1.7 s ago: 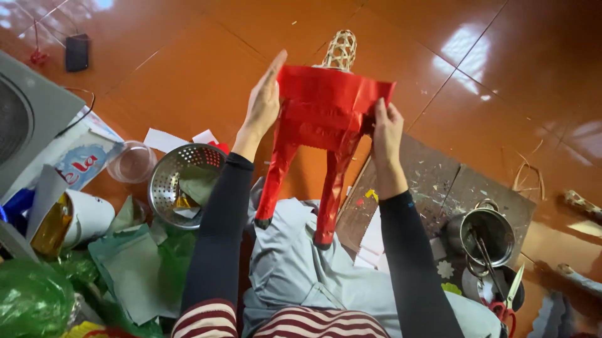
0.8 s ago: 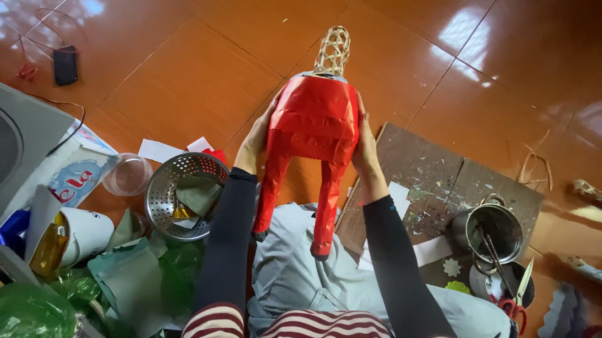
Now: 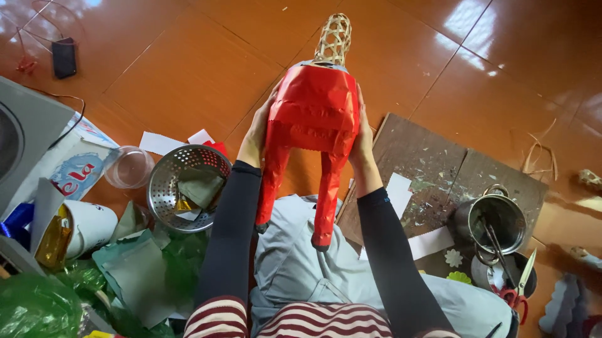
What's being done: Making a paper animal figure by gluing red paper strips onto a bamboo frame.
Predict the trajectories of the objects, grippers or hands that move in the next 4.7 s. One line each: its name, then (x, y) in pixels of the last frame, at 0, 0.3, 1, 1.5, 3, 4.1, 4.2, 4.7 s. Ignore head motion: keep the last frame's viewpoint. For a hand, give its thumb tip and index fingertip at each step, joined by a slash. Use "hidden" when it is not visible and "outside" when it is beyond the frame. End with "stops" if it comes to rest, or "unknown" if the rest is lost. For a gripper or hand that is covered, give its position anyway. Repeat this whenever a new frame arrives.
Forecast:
bamboo and paper animal figure: (315, 103) (313, 102) (329, 96) (331, 108) (310, 126) stops
red paper strip with white back: (317, 86) (314, 81) (332, 55) hidden hidden hidden hidden hidden
red paper strip with white back: (397, 197) (397, 197) (397, 197) (397, 197) (397, 208) (375, 202) stops
thin glue brush stick: (495, 246) (495, 246) (495, 246) (495, 246) (506, 236) (490, 234) (474, 232) (450, 236)
left hand: (274, 92)/(287, 85) (267, 91)/(273, 79) (276, 193)/(273, 144) (304, 179)/(305, 165) (379, 232)/(364, 217) (369, 223)/(367, 222) (368, 225)/(367, 222) (362, 223)/(365, 222)
right hand: (366, 103)/(359, 84) (362, 103)/(359, 86) (330, 206)/(333, 170) (337, 179)/(343, 165) (495, 253)/(500, 251) (476, 260)/(485, 247) (458, 249)/(467, 245) (451, 245)/(443, 239)

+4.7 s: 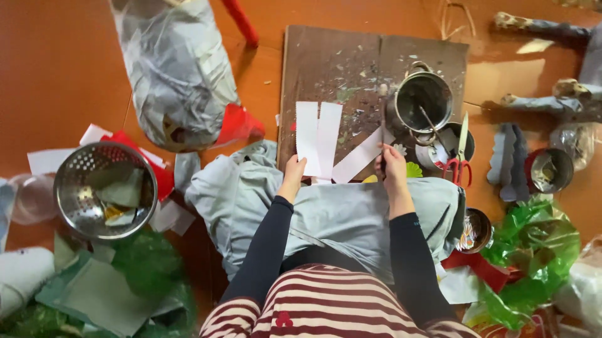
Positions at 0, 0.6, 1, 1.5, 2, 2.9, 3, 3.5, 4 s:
red paper strip with white back: (308, 136) (306, 136) (307, 130) (302, 132) (296, 134) (297, 157) (304, 156) (222, 152) (202, 137)
thin glue brush stick: (383, 139) (312, 132) (313, 184) (312, 134) (310, 119) (412, 128) stops
left hand: (306, 158)/(309, 155) (305, 161)/(309, 158) (304, 154)/(308, 156) (300, 157)/(306, 154) (292, 166)/(288, 152) (290, 161)/(290, 156) (293, 160)/(293, 155) (176, 173)/(173, 170) (117, 123)/(131, 115)
right hand: (387, 147)/(379, 143) (332, 159)/(323, 145) (334, 205)/(328, 195) (330, 161)/(322, 144) (324, 146)/(317, 130) (369, 135)/(365, 122) (316, 163)/(315, 136) (272, 139)/(270, 136) (236, 104)/(228, 89)

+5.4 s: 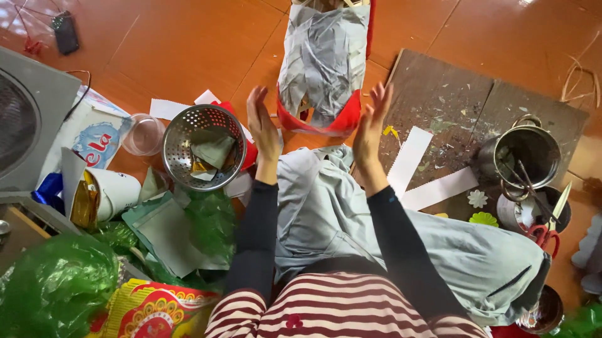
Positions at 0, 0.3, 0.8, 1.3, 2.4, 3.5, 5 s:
red paper strip with white back: (408, 161) (408, 161) (408, 161) (408, 161) (377, 170) (377, 165) (395, 151)
thin glue brush stick: (527, 183) (527, 183) (527, 183) (527, 183) (502, 173) (462, 188) (406, 147)
left hand: (261, 104)/(258, 87) (271, 116)/(270, 87) (262, 107)/(273, 84) (258, 112)/(266, 96) (368, 181)/(372, 180) (369, 179)/(373, 180) (369, 180)/(378, 181)
right hand: (367, 112)/(391, 83) (321, 131)/(359, 92) (377, 112)/(373, 84) (365, 137)/(371, 114) (494, 181)/(507, 180) (474, 186)/(468, 184) (406, 183)/(405, 164)

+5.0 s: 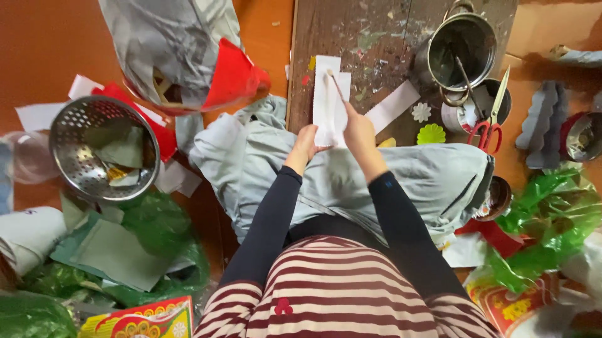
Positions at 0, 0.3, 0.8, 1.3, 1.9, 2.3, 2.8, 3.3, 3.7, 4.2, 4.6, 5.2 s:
bamboo and paper animal figure: (179, 42) (179, 42) (179, 42) (179, 42) (179, 42) (179, 42) (179, 42) (179, 42) (179, 42) (192, 10) (188, 9) (180, 12)
red paper strip with white back: (326, 99) (326, 100) (330, 114) (302, 151) (209, 161) (196, 141) (180, 126) (205, 103) (206, 101) (217, 94) (212, 89) (195, 93)
thin glue brush stick: (338, 89) (342, 84) (445, 99) (456, 102) stops
left hand: (317, 126)/(326, 123) (317, 124)/(324, 122) (319, 131)/(329, 129) (303, 145)/(298, 133) (168, 158)/(171, 155) (131, 128)/(150, 131) (110, 104)/(136, 117) (121, 71)/(142, 87) (128, 62)/(139, 66) (144, 57)/(160, 44) (143, 67)/(143, 46) (127, 79)/(145, 44)
right hand: (352, 122)/(345, 101) (350, 117)/(348, 95) (427, 97)/(434, 92) (317, 138)/(309, 133) (301, 119)/(300, 115) (292, 98)/(286, 93) (280, 89)/(281, 87) (278, 71)/(269, 60) (276, 70)/(266, 58) (280, 60)/(274, 34) (278, 67)/(278, 20) (243, 84)/(247, 32)

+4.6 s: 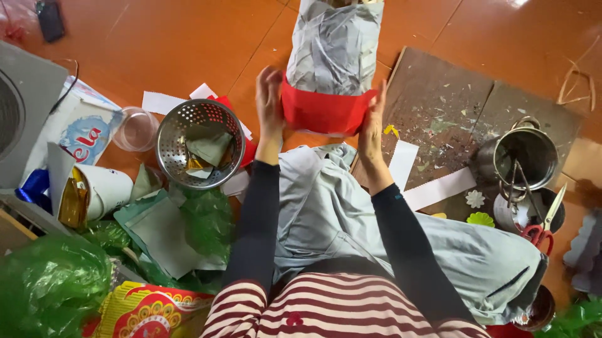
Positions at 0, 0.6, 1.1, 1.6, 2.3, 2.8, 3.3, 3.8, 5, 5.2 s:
bamboo and paper animal figure: (333, 54) (334, 57) (316, 71) stops
red paper strip with white back: (325, 109) (317, 107) (308, 123) stops
red paper strip with white back: (402, 165) (402, 165) (390, 166) (390, 173) (384, 166) (382, 166) (387, 161) (384, 165) (381, 164) (391, 179)
thin glue brush stick: (514, 181) (514, 181) (514, 181) (524, 178) (472, 186) (395, 152) (387, 207) (413, 161) (515, 196) (515, 196)
left hand: (272, 83)/(276, 70) (265, 85)/(283, 69) (311, 151)/(314, 155) (378, 199)/(371, 181) (373, 188)/(378, 179) (377, 196)/(380, 193) (377, 186)/(382, 188) (374, 188)/(380, 190) (372, 185)/(370, 182) (380, 177)/(381, 174)
right hand: (377, 110)/(385, 81) (343, 115)/(360, 81) (387, 185)/(390, 181) (491, 196)/(511, 184) (458, 200)/(452, 193) (404, 184)/(402, 167) (399, 244)/(396, 234) (411, 196)/(411, 182) (498, 197)/(491, 191) (412, 187)/(420, 169)

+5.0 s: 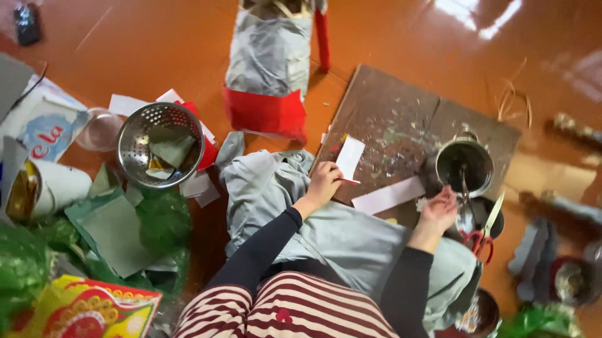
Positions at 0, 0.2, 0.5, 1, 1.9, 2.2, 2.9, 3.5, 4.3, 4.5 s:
bamboo and paper animal figure: (271, 56) (271, 56) (271, 56) (271, 56) (271, 56) (271, 56) (293, 55) (289, 66) (286, 80) (279, 91)
red paper strip with white back: (263, 110) (263, 110) (263, 110) (263, 110) (263, 110) (263, 110) (263, 110) (263, 110) (283, 133) (281, 146)
red paper strip with white back: (349, 160) (357, 170) (326, 136) (286, 84) (290, 92) (293, 92) (289, 97) (286, 87) (278, 125) (272, 142)
left hand: (341, 180)/(340, 177) (346, 170)/(347, 166) (286, 131)/(283, 129) (212, 83)/(211, 55) (234, 94)/(239, 69) (243, 96)/(248, 74) (241, 97)/(252, 83) (226, 100)/(230, 87) (279, 114)/(278, 105) (279, 115)/(278, 106)
right hand: (458, 194)/(452, 189) (377, 182)/(384, 164) (358, 150)/(358, 143) (348, 84)/(335, 93) (333, 90)/(330, 98) (331, 89)/(331, 91) (337, 95)/(342, 74) (337, 125)/(352, 108) (304, 138)/(313, 118) (304, 147)/(314, 129)

